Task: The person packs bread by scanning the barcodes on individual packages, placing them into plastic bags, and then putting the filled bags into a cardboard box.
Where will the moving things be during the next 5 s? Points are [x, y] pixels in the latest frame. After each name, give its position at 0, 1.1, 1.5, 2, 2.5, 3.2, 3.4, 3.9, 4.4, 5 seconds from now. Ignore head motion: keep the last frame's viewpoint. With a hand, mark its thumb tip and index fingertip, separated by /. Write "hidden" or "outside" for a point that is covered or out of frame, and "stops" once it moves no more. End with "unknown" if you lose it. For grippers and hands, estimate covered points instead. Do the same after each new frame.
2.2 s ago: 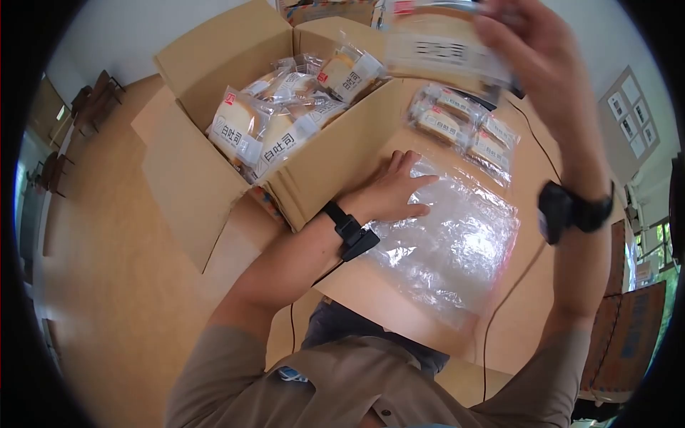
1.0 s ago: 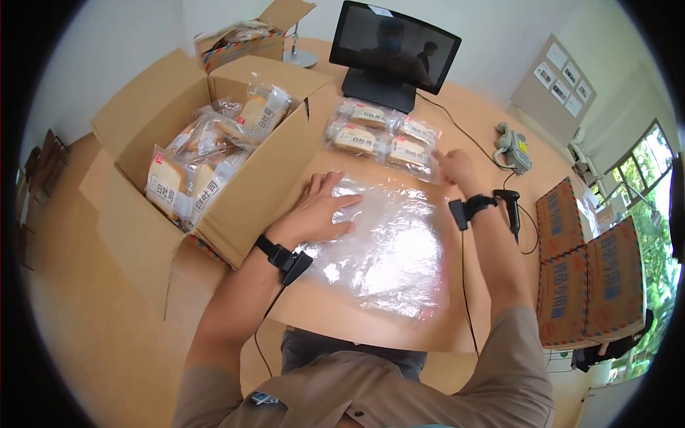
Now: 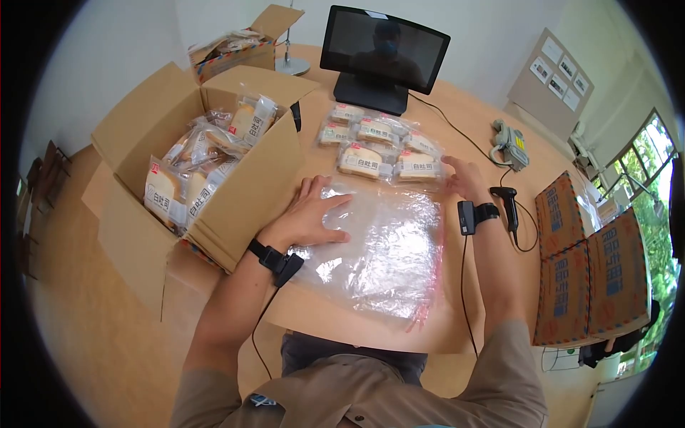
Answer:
clear plastic bag: [392, 154] [365, 256] [373, 256] [376, 253] [374, 248] [362, 247] [358, 250] [369, 260] [369, 260] [377, 251]
wrapped toast slice: [420, 144] [411, 229] [412, 231] [411, 227] [411, 227] [457, 225] [457, 150] [183, 152] [199, 148] [199, 148]
wrapped toast slice: [417, 167] [399, 282] [412, 286] [405, 276] stops
wrapped toast slice: [376, 131] [350, 217] [350, 226] [352, 214] stops
wrapped toast slice: [363, 162] [328, 265] [342, 283] [335, 265] stops
left hand: [342, 241]/[348, 200] [333, 189]/[333, 174] [316, 212]/[346, 188] [316, 198]/[344, 188] [338, 214]/[350, 191] [350, 245]/[357, 199] [350, 246]/[357, 199] [351, 247]/[341, 186] [348, 242]/[357, 198] [349, 245]/[358, 198]
right hand: [446, 156]/[448, 164] [428, 259]/[422, 254] [430, 263]/[431, 259] [441, 243]/[443, 260] [445, 236]/[440, 238] [481, 220]/[477, 199] [493, 139]/[483, 115] [204, 141]/[200, 124] [435, 175]/[430, 178] [447, 247]/[444, 246]

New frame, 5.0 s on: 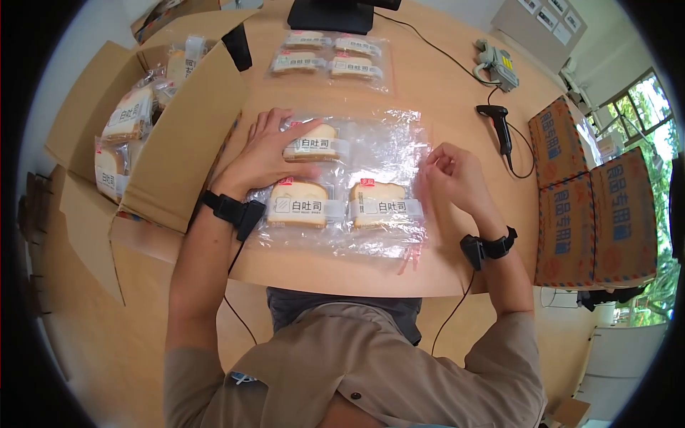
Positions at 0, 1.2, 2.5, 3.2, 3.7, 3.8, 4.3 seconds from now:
wrapped toast slice: [382, 204] outside hidden hidden hidden hidden hidden
wrapped toast slice: [314, 142] [314, 142] [314, 142] [316, 141] [372, 142] [420, 135] [150, 21]
left hand: [313, 179]/[318, 124] [313, 175]/[313, 124] [311, 166]/[310, 121] [304, 146]/[308, 119] [300, 147]/[303, 118] [301, 148]/[303, 119] [303, 156]/[300, 122]
right hand: [430, 172]/[427, 171] outside [424, 170]/[426, 178] [344, 141]/[343, 138] [404, 137]/[403, 142] [450, 131]/[447, 127] outside/[197, 0]

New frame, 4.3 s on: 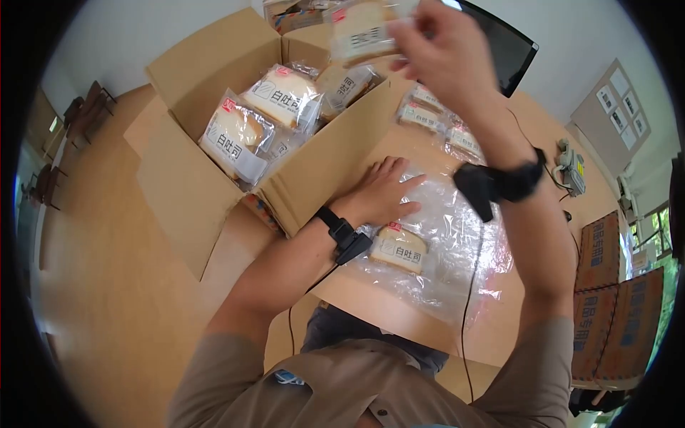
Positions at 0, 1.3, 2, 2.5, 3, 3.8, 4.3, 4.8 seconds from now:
wrapped toast slice: [364, 30] [329, 74] [329, 74] [329, 74] [329, 74] hidden hidden hidden
wrapped toast slice: [399, 248] [399, 248] [396, 249] [548, 226] [317, 35] [336, 76] stops
left hand: [414, 209]/[420, 178] [413, 206]/[423, 179] [413, 204]/[424, 178] [410, 199]/[421, 178] [411, 202]/[423, 179] [411, 203]/[424, 180] [431, 203]/[438, 168] [475, 244]/[471, 189]
right hand: [402, 27]/[411, 40] [509, 249]/[506, 252] [433, 242]/[440, 240] [571, 221]/[576, 225] [349, 4]/[366, 6] [313, 57]/[329, 48] [502, 152]/[502, 164] [489, 163]/[493, 170]

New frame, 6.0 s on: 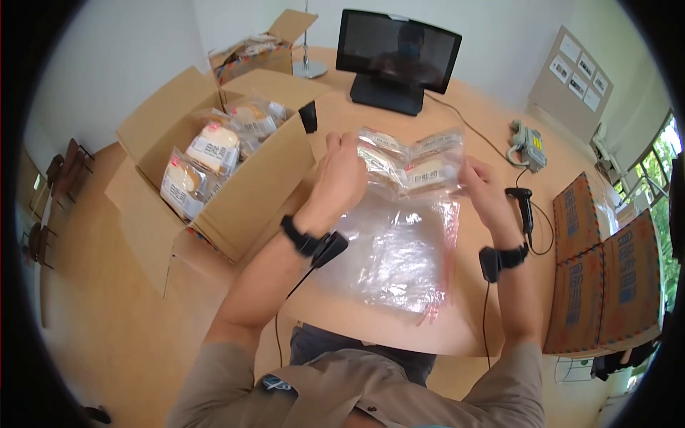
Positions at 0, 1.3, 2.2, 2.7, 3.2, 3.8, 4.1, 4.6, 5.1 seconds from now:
clear plastic bag: [409, 164] [386, 239] [372, 266] [372, 266] [372, 266] [384, 240] [387, 242] [383, 238] [372, 235]
wrapped toast slice: [436, 144] [416, 221] [194, 110] [161, 162] [170, 158] stops
wrapped toast slice: [430, 174] [405, 264] [405, 264] [405, 264] [405, 264] [405, 264] [402, 260] [409, 269] [475, 131]
wrapped toast slice: [381, 143] [365, 208] stops
wrapped toast slice: [379, 166] [348, 254] stops
left hand: [353, 161]/[353, 138] [374, 244]/[384, 203] [373, 242]/[378, 200] [360, 225]/[367, 199] [368, 229]/[374, 197] [368, 232]/[372, 194] stops
right hand: [462, 168]/[452, 178] [452, 229]/[447, 223] [211, 85]/[224, 88] [168, 148]/[176, 142] [202, 166]/[210, 157] [452, 248]/[445, 250] [429, 242]/[425, 236] [442, 235]/[426, 255] [499, 132]/[501, 125]

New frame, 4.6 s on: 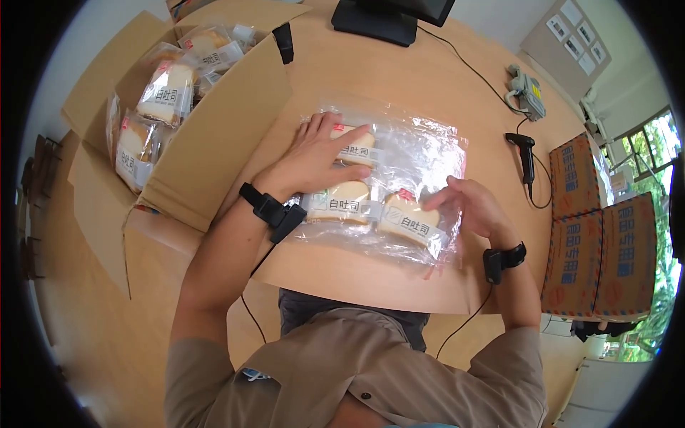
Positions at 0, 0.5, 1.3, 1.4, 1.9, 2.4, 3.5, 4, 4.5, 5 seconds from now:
clear plastic bag: [383, 184] [369, 181] [365, 213] [365, 213] [386, 189] [384, 186] [383, 181] [379, 194] stops
wrapped toast slice: [410, 218] [508, 67] [112, 135] [112, 135] [112, 135] [112, 135] [112, 135] [112, 135] hidden hidden
wrapped toast slice: [353, 146] [353, 146] [353, 146] [353, 146] [353, 146] [353, 146] [510, 140] [132, 72] [118, 124] [118, 124]
left hand: [363, 176]/[366, 130] [364, 175]/[363, 128] [355, 162]/[362, 124] [356, 163]/[363, 127] [340, 155]/[355, 124] [341, 155]/[356, 121] [358, 170]/[352, 124] [356, 173]/[350, 139] [345, 173]/[341, 121] [356, 164]/[355, 129]
right hand: [449, 181]/[430, 202] [536, 75]/[536, 68] [112, 145]/[109, 126] [143, 122]/[143, 99] [466, 187]/[463, 190] [415, 173]/[408, 158] [549, 133]/[543, 130] [132, 41]/[155, 44] [139, 79]/[170, 54] [477, 163]/[474, 168]

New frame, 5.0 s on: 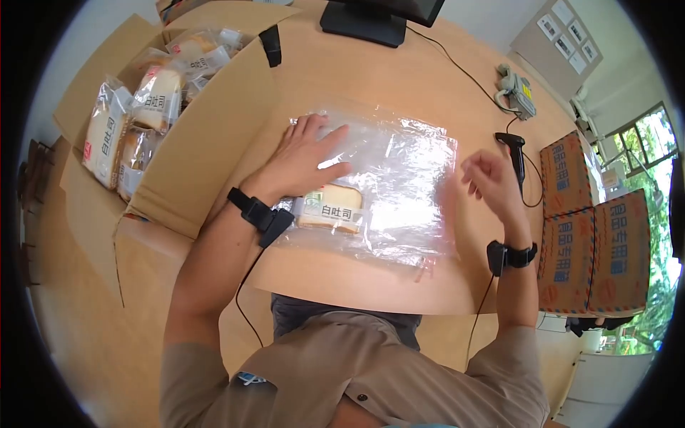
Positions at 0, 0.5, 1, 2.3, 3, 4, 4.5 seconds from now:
clear plastic bag: [372, 187] [371, 189] [362, 189] [362, 187] [364, 188] [355, 208] [355, 208]
wrapped toast slice: [331, 208] [331, 208] [331, 208] [331, 208] [331, 207] [89, 106] [100, 139]
left hand: [344, 168]/[343, 132] [344, 164]/[343, 131] [344, 163]/[341, 129] [344, 163]/[344, 129] [344, 161]/[343, 129] [341, 163]/[342, 130] [344, 157]/[340, 117]
right hand: [466, 164]/[463, 169] [417, 207]/[418, 198] [408, 180]/[400, 182] [392, 196]/[385, 177] [382, 187]/[383, 189] [116, 33]/[135, 33] [171, 57]/[195, 40]

